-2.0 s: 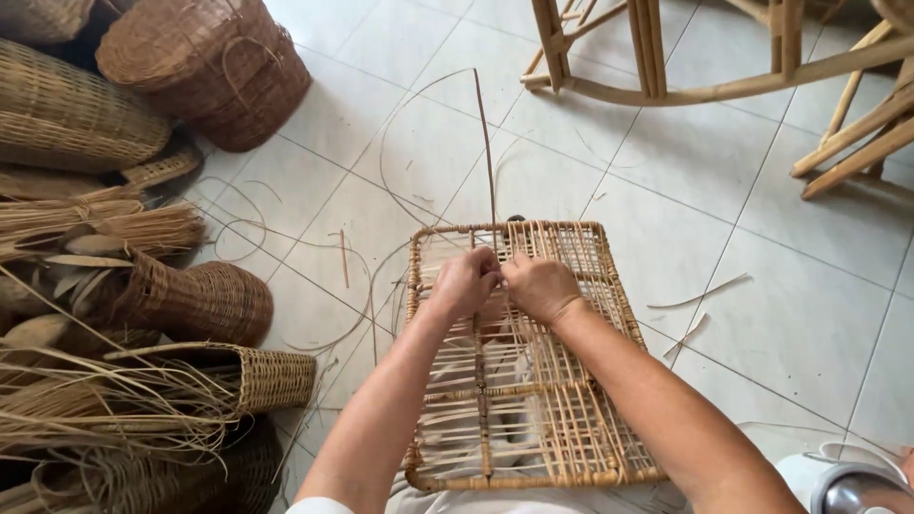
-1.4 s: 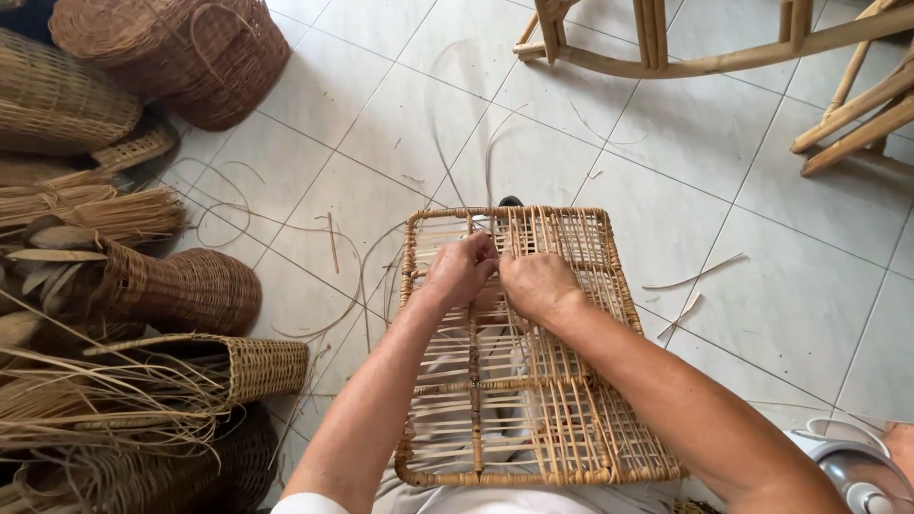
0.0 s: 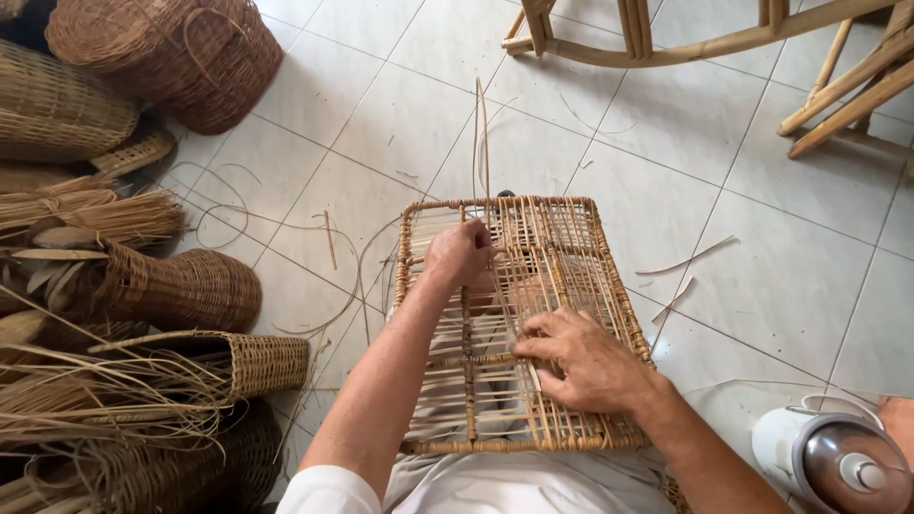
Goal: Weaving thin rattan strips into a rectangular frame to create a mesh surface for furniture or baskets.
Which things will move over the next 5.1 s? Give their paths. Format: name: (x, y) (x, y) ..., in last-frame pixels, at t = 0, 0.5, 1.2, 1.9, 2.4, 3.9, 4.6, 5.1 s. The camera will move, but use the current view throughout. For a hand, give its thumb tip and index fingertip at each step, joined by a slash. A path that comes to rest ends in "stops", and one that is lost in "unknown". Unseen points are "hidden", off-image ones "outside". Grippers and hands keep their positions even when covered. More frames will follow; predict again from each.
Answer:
long thin rattan strip: (486, 164) (520, 327) (561, 274) (522, 332) (543, 410) (537, 155) (566, 167) (521, 167)
left hand: (492, 255)/(485, 251) (491, 250)/(488, 248) (492, 255)/(486, 258) (491, 260)/(489, 259) (499, 257)/(483, 256) (525, 235)/(518, 246) (494, 269)/(496, 266) (492, 269)/(493, 265)
right hand: (542, 370)/(517, 353) (566, 384)/(556, 399) (655, 285)/(640, 267) (532, 396)/(523, 384) (540, 416)/(529, 411) (517, 262)/(511, 242) (513, 262)/(508, 267) (514, 268)/(518, 290)

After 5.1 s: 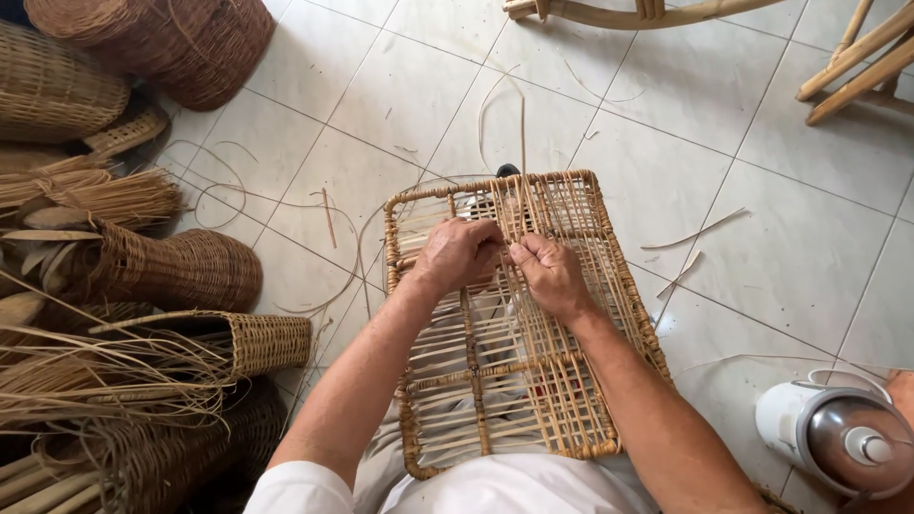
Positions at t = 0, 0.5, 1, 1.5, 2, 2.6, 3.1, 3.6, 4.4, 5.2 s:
rectangular woven rattan frame: (511, 323) (511, 321) (508, 324) (511, 325) (511, 326) (509, 330) (506, 328) (504, 329) (515, 313) (540, 449)
long thin rattan strip: (523, 143) (525, 158) (552, 150) (515, 152) (535, 153) (460, 136) (466, 136) (451, 104) (476, 58) (445, 193)
left hand: (496, 250)/(497, 246) (497, 269)/(500, 261) (493, 261)/(497, 257) (494, 256)/(493, 255) (493, 263)/(497, 255) (498, 251)/(491, 248) (493, 241)/(487, 238) (475, 189)/(468, 188) (488, 132)/(482, 134) (498, 287)/(472, 306)
right hand: (517, 248)/(522, 270) (517, 253)/(524, 276) (522, 251)/(522, 273) (515, 253)/(514, 271) (524, 255)/(520, 275) (540, 194)/(526, 206) (554, 237)/(553, 233) (555, 240)/(554, 233) (653, 228)/(643, 233) (812, 356)/(843, 275)

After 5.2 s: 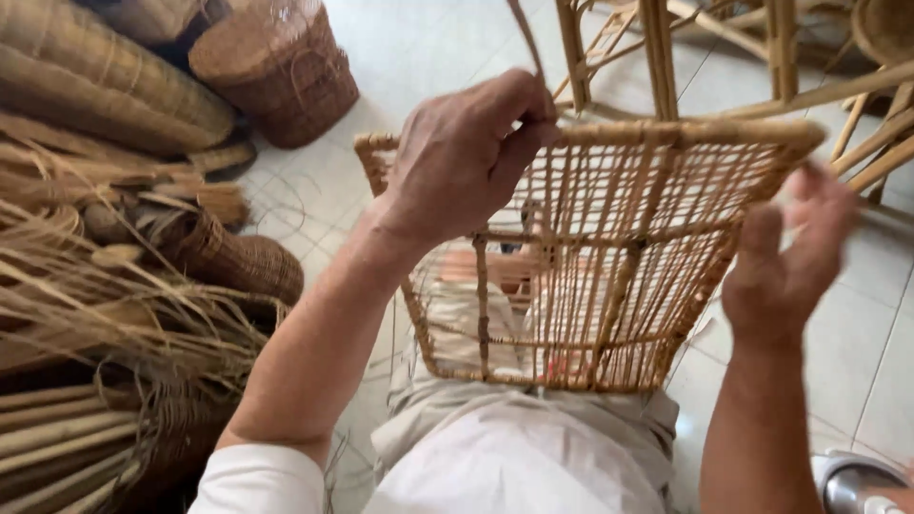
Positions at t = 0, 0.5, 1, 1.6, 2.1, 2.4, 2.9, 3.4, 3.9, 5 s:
rectangular woven rattan frame: (560, 257) (601, 226) (545, 281) (542, 280) (542, 371) (548, 366) (536, 347) (519, 271) (519, 258) (523, 232)
long thin rattan strip: (528, 36) (602, 313) (492, 295) (484, 321) (526, 495) (523, 500) (516, 509) (454, 337) (448, 274) outside
left hand: (547, 121)/(529, 129) (590, 119)/(576, 130) (546, 176)/(530, 183) (526, 220)/(519, 234) (511, 479)/(513, 482) (513, 489)/(530, 505) (515, 461)/(521, 469) (511, 209)/(501, 210) (520, 167)/(505, 162) outside
right hand: (763, 214)/(789, 169) (833, 157)/(878, 83) (567, 225)/(572, 163) (551, 252)/(567, 201) (536, 467)/(550, 436) (578, 496)/(586, 470) (552, 417)/(564, 402) (556, 237)/(553, 197) (524, 215)/(554, 166) (517, 172)/(563, 152)

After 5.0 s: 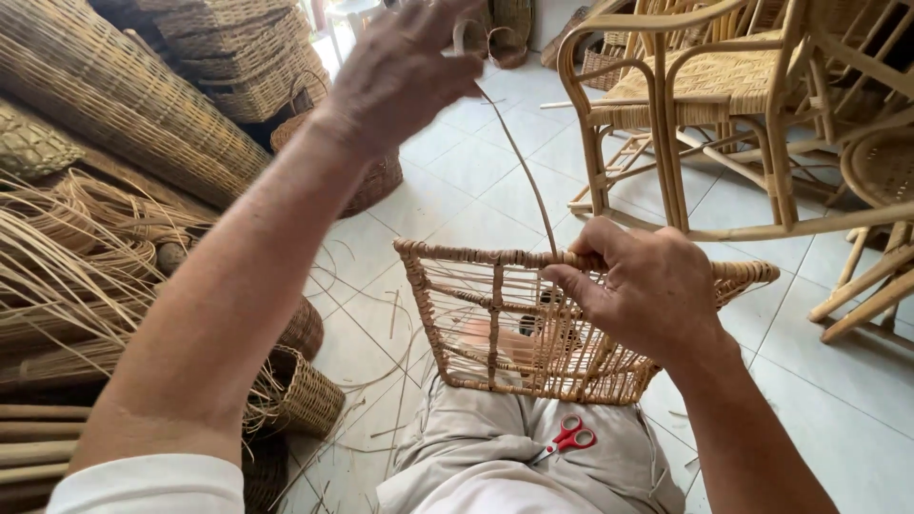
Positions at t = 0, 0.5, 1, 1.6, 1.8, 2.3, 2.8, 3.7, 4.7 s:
rectangular woven rattan frame: (546, 321) (557, 314) (543, 334) (557, 365) (555, 371) (581, 401) (591, 419) (562, 404) (533, 320)
long thin rattan strip: (514, 150) hidden hidden (625, 170) (529, 169) (660, 294) (399, 278) (345, 374) (540, 187)
right hand: (545, 274)/(582, 264) (543, 261)/(577, 249) (540, 293)/(577, 288) (548, 374)/(557, 357) (533, 396)/(541, 348) (535, 437)/(544, 390) (531, 490)/(549, 445) (523, 477)/(544, 445) (539, 298)/(584, 269)

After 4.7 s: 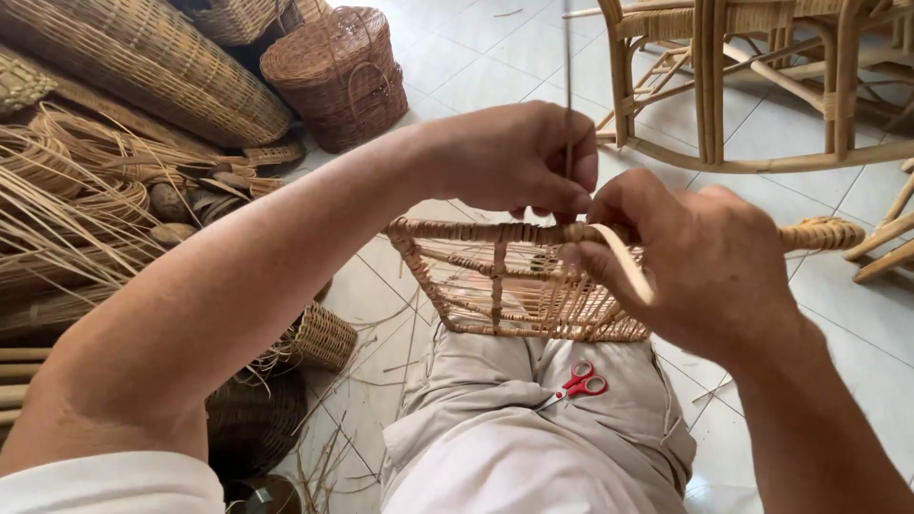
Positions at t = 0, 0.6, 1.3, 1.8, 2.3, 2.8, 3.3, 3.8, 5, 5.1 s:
rectangular woven rattan frame: (557, 278) (559, 275) (573, 267) (550, 275) (539, 282) (543, 276) (549, 268) (562, 260) (599, 390) (595, 393)
long thin rattan strip: (568, 121) (566, 96) (535, 73) (538, 140) (536, 271) (531, 279) (531, 256) (549, 278) (346, 279) (355, 290)
left hand: (578, 211)/(572, 197) (580, 185)/(580, 190) (559, 220)/(573, 228) (443, 419)/(445, 418) unknown
right hand: (565, 254)/(618, 219) (566, 244)/(611, 209) (559, 205)/(594, 172) (541, 173)/(574, 164) (536, 184)/(534, 171) (545, 218)/(551, 198) (560, 201)/(564, 188) (556, 184)/(555, 171) (572, 480)/(577, 433) (571, 488)/(587, 444)

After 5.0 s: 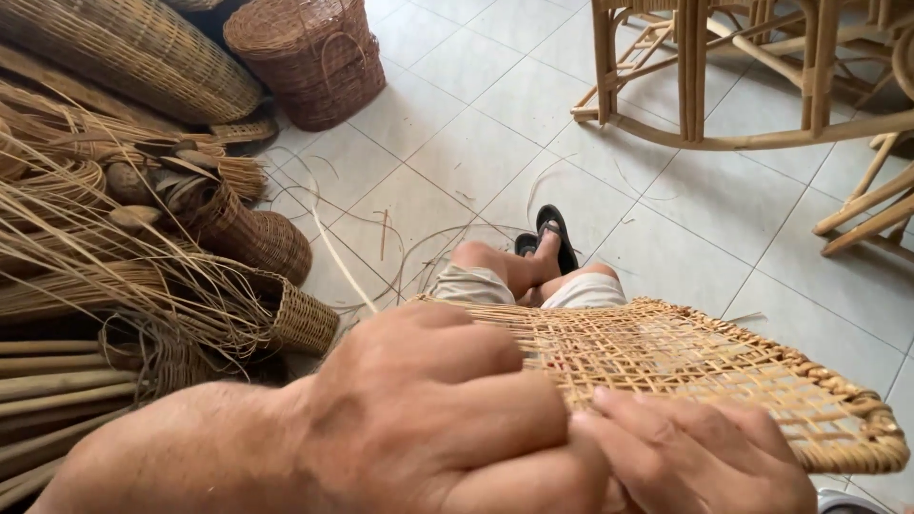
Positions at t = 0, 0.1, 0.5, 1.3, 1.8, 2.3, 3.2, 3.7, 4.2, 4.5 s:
rectangular woven rattan frame: (607, 371) (602, 373) (598, 358) (584, 363) (597, 355) (592, 320) (586, 312) (595, 315) (586, 282) (557, 253)
long thin rattan strip: (340, 264) (350, 275) (363, 268) (357, 286) (560, 363) (559, 285) (406, 98) outside (581, 13) (554, 50)
left hand: (614, 461)/(563, 457) (586, 459)/(550, 456) (558, 411)/(521, 414) (514, 461)/(458, 462) (561, 306)/(529, 307) (530, 220)/(524, 220) outside (590, 61)/(609, 16) (552, 236)/(569, 179) (509, 212)/(536, 209)
right hand: (582, 463)/(586, 416) (580, 471)/(597, 427) (587, 493)/(601, 434) (592, 484)/(607, 438) (583, 442)/(611, 411) (585, 366)/(591, 330) (569, 363)/(583, 333) (566, 358)/(579, 331) (561, 312)/(575, 283) (559, 240)/(566, 214)

